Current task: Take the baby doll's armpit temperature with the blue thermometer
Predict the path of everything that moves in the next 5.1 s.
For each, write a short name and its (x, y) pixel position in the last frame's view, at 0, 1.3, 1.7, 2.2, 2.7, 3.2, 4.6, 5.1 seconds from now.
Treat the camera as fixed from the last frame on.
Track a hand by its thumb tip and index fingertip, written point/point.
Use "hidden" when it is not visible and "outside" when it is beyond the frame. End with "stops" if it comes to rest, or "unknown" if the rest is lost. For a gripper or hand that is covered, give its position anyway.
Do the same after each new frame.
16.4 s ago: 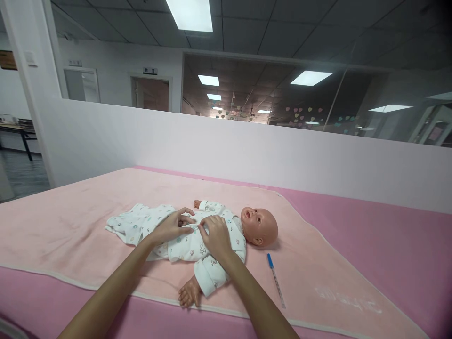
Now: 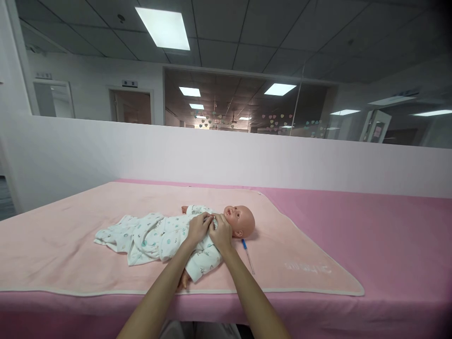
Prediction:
left hand: (211, 216)/(214, 219) (193, 217)/(196, 219) (195, 224)/(199, 222) stops

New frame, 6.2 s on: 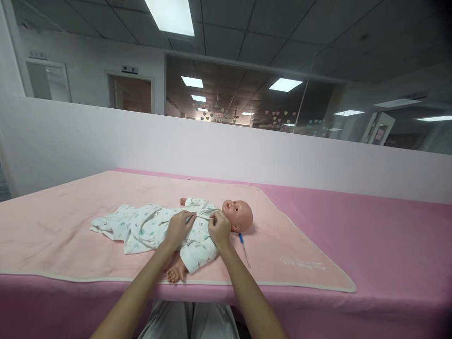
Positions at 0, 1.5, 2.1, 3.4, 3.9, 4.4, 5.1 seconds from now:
blue-capped thermometer: (244, 250) (246, 227) hidden hidden hidden hidden hidden
left hand: (196, 216)/(197, 216) (201, 200)/(203, 204) (201, 199)/(201, 206) (199, 207)/(195, 203) stops
right hand: (216, 219)/(210, 220) (253, 232)/(249, 233) (209, 209)/(205, 210) (215, 213)/(211, 216) (239, 198)/(237, 203) (244, 202)/(242, 200) (244, 202)/(241, 197)

